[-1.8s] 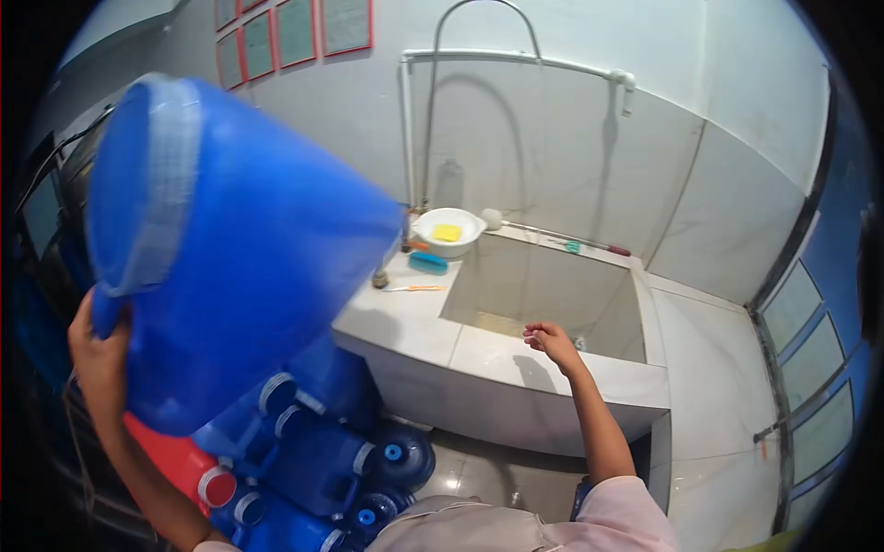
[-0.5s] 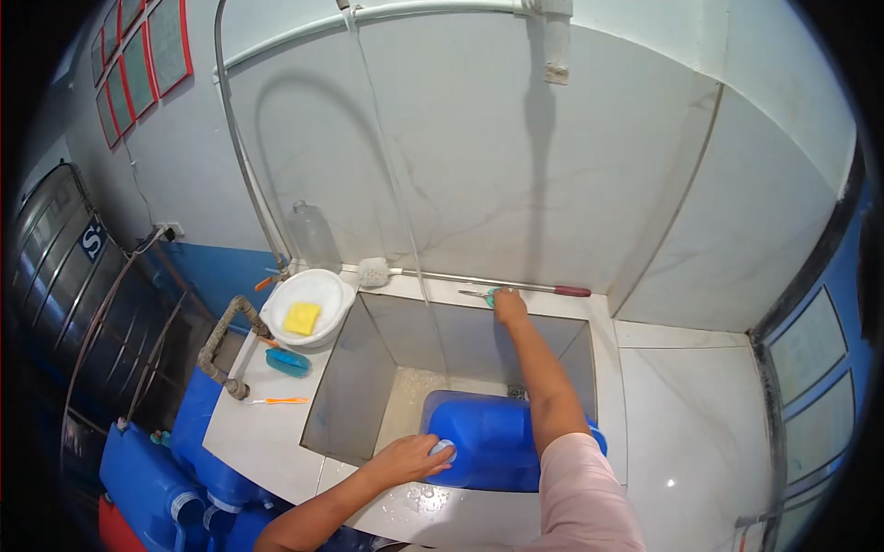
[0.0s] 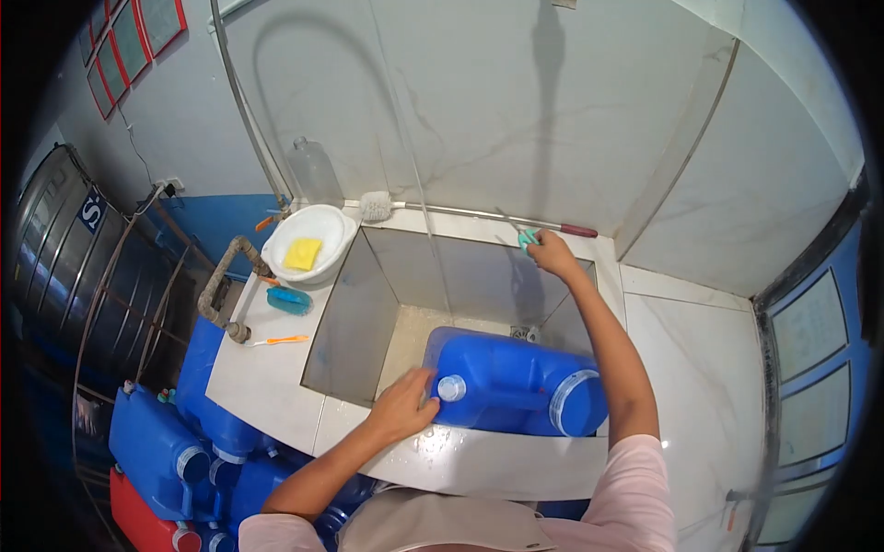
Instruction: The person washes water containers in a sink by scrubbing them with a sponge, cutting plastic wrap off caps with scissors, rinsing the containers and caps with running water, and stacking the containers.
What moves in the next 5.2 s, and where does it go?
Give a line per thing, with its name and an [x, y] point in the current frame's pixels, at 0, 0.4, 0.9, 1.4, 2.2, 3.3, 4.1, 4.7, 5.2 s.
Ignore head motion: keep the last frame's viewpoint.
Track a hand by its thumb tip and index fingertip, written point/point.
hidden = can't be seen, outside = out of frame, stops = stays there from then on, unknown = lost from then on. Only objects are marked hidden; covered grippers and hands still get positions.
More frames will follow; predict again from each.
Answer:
teal-handled scissors: [522, 235] [515, 309] [409, 398] [371, 394] [364, 406] [300, 384] [198, 463] outside [186, 478]
small white cap: [452, 388] [451, 392] [389, 370] [374, 354] [364, 361] hidden [197, 472] outside [204, 502]
small clear plastic seal: hidden hidden hidden hidden hidden hidden [196, 469] outside [203, 497]
left hand: [439, 399]/[435, 377] [450, 406]/[446, 375] [395, 371]/[396, 345] [369, 368]/[374, 337] [359, 369]/[368, 343] [327, 396]/[333, 361] [203, 479]/[185, 464] outside [217, 510]/[202, 500]
right hand: [529, 248]/[533, 245] [516, 321]/[514, 320] [422, 395]/[411, 418] [390, 387]/[381, 416] [383, 403]/[378, 433] [331, 392]/[324, 373] [208, 469]/[201, 457] outside [201, 481]/[197, 477]

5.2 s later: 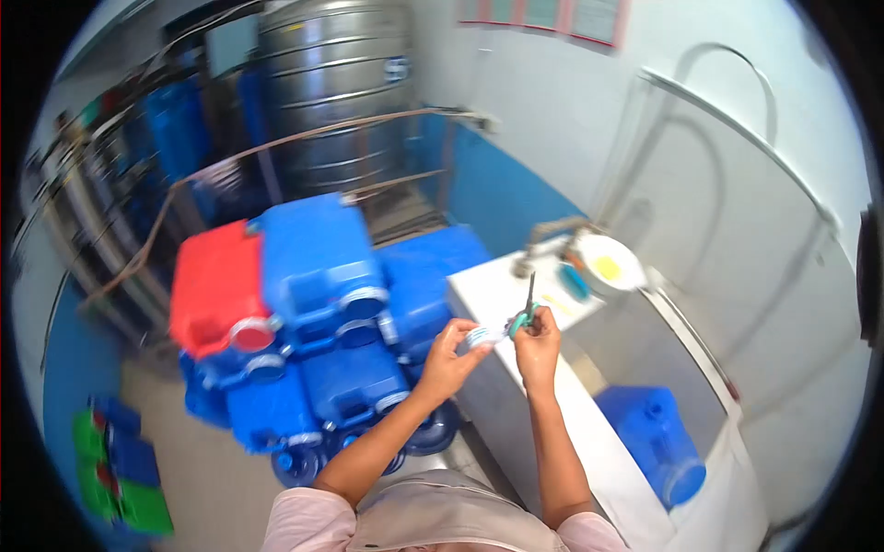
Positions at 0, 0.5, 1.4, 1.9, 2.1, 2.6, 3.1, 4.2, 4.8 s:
blue plastic water jug: [649, 436] [649, 436] [614, 389] [593, 375] [591, 375] [594, 375] [589, 380] [590, 402] [590, 402]
teal-handled scissors: [526, 310] [716, 353] [704, 418] [664, 368] [652, 350] [667, 383] [681, 342] [661, 366] [657, 339]
small white cap: [477, 338] [659, 350] [540, 312] stops
large round blue lid: [684, 482] [684, 482] [644, 423] [619, 403] [616, 404] [615, 400] [616, 399] [622, 358] [611, 367]
small clear plastic seal: [492, 334] [678, 374] hidden hidden hidden hidden hidden hidden hidden
long clear plastic seal band: [671, 477] [671, 477] [661, 419] [622, 379] [599, 385] [624, 381] [630, 411] [618, 334] [619, 348]
left hand: [489, 353]/[480, 336] [654, 357]/[651, 342] [675, 390]/[678, 386] [629, 375]/[632, 368] [620, 389]/[619, 373] [637, 369]/[638, 366] [631, 386]/[621, 361] [654, 343]/[650, 332] [648, 349]/[650, 337]
right hand: [518, 323]/[522, 319] [698, 362]/[702, 362] [693, 416]/[689, 413] [658, 370]/[660, 372] [648, 357]/[648, 357] [660, 378]/[661, 375] [668, 343]/[661, 344] [664, 368]/[648, 382] [662, 354]/[669, 344]

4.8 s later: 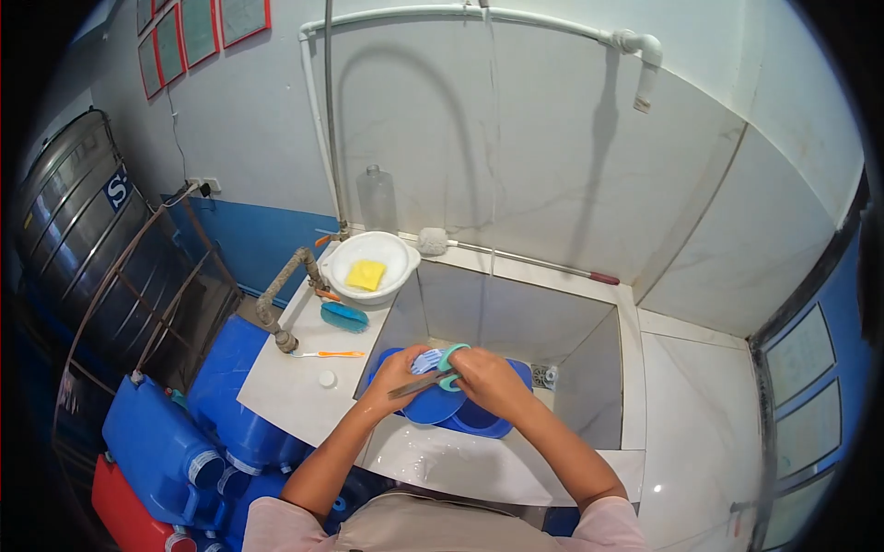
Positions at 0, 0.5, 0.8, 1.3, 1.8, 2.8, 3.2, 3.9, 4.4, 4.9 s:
blue plastic water jug: [463, 397] [463, 397] [463, 397] [463, 397] [463, 397] [463, 397] [463, 397] [448, 387] [478, 363] [482, 359]
teal-handled scissors: [431, 379] [451, 290] [554, 304] [368, 350] [334, 342] stops
large round blue lid: [431, 389] [426, 344] [419, 297] [354, 268] [312, 271] [428, 320] [451, 325] [319, 357] [327, 359] [327, 359]
yellow sponge: [366, 275] [366, 275] [366, 275] [366, 275] [366, 275] [431, 306] [422, 317] [460, 362] [526, 286] [477, 315]
long clear plastic seal band: [427, 362] [405, 330] [497, 321] hidden hidden hidden hidden hidden hidden hidden
left hand: [439, 378]/[436, 358] [413, 347]/[408, 332] [394, 316]/[381, 302] [334, 275]/[324, 263] [275, 272]/[280, 254] [399, 293]/[429, 293] [414, 301]/[439, 300] [362, 352]/[351, 336] [462, 348]/[452, 333] [472, 315]/[453, 324]
right hand: [459, 377]/[458, 364] [453, 301]/[460, 289] [550, 309]/[556, 309] [379, 352]/[373, 333] [346, 349]/[341, 338] [423, 313]/[430, 289] [424, 323]/[430, 301] [449, 379]/[451, 372] [521, 297]/[524, 292] [478, 337]/[478, 323]

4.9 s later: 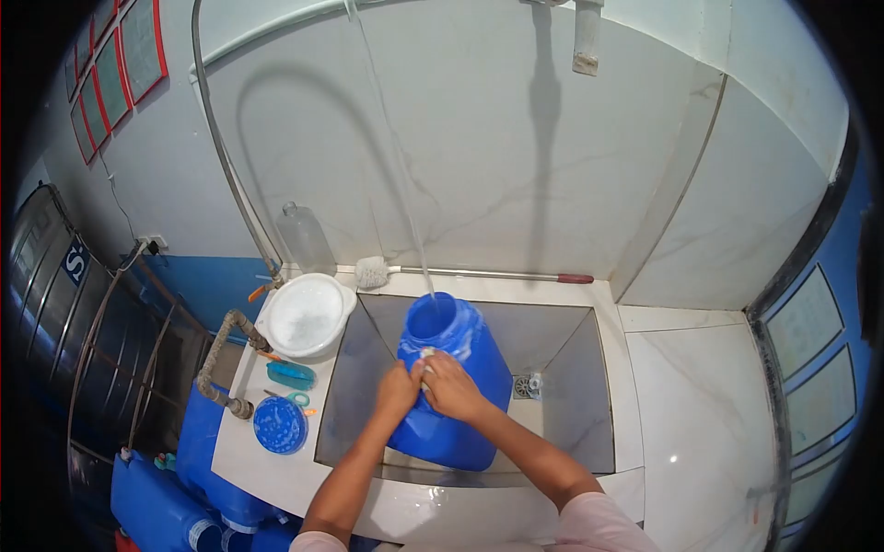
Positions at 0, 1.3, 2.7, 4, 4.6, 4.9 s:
blue plastic water jug: [453, 386] [425, 398] [470, 409] [419, 406] [455, 394] [450, 382]
yellow sponge: [425, 359] [433, 378] [519, 335] [462, 399] [497, 320] [443, 380]
left hand: [419, 362]/[402, 370] [364, 385]/[371, 402] [474, 380]/[469, 348] [374, 364]/[365, 359] [427, 374]/[404, 365] [416, 352]/[396, 358]
right hand: [428, 386]/[426, 370] [419, 397]/[431, 372] [517, 344]/[515, 337] [449, 415]/[460, 401] [499, 321]/[488, 323] [440, 394]/[444, 372]

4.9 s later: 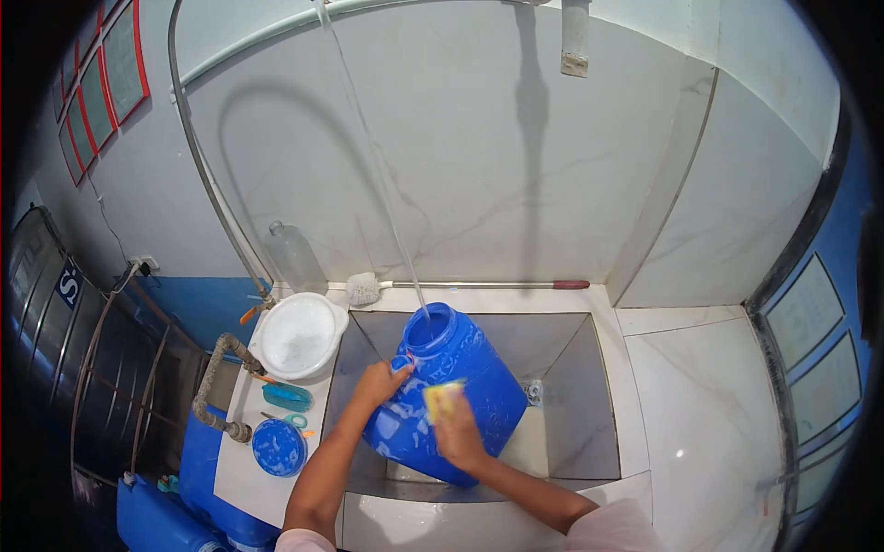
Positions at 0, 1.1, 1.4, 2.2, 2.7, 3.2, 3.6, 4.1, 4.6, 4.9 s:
blue plastic water jug: [449, 396] [492, 468] [496, 479] [464, 460] [469, 459] [473, 463] [436, 455] [420, 412] [425, 402] [435, 389]
yellow sponge: [441, 400] hidden hidden hidden hidden hidden [494, 446] [292, 351] stops
left hand: [412, 370]/[392, 376] [496, 544]/[500, 533] outside [478, 505]/[480, 499] [474, 512]/[474, 506] [459, 532]/[461, 527] [440, 472]/[436, 455] [407, 406]/[399, 396] [399, 383]/[391, 376] [427, 349]/[413, 334]
right hand: [439, 412]/[442, 390] [529, 479]/[532, 465] [527, 498]/[528, 486] [537, 470]/[536, 459] [521, 484]/[517, 478] [499, 482]/[496, 469] [497, 467]/[495, 458] [401, 307]/[401, 307] [415, 312]/[411, 320] [416, 306]/[413, 315]

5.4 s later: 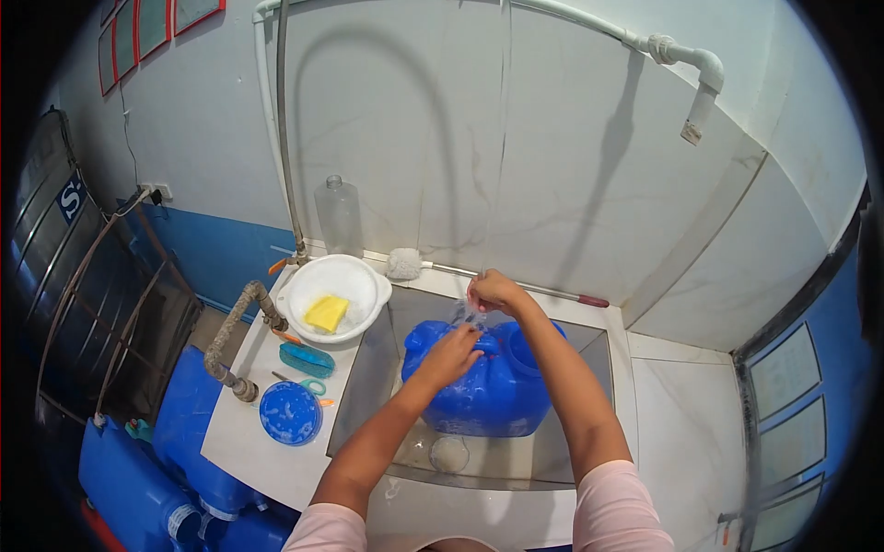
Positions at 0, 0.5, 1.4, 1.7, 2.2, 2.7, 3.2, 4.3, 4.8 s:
blue plastic water jug: [481, 378] [447, 389] [483, 373] [467, 380] [441, 404] [428, 406] [434, 410] [449, 417] hidden
teal-handled scissors: [304, 385] [304, 385] [304, 385] [304, 385] [302, 383] [281, 404] [290, 382] [476, 319] [570, 379]
left hand: [480, 354]/[480, 334] [421, 374]/[406, 367] [487, 334]/[485, 318] [475, 345]/[461, 335] [429, 412]/[419, 393] [419, 420]/[413, 402] [421, 423]/[415, 406] [360, 427]/[353, 403] unknown
right hand: [472, 294]/[468, 299] [472, 292]/[468, 297] [468, 285]/[465, 290] [468, 284]/[467, 282] [319, 394]/[328, 391] [288, 403]/[291, 399] [293, 392]/[297, 387] [487, 318]/[489, 325] [593, 395]/[594, 375]

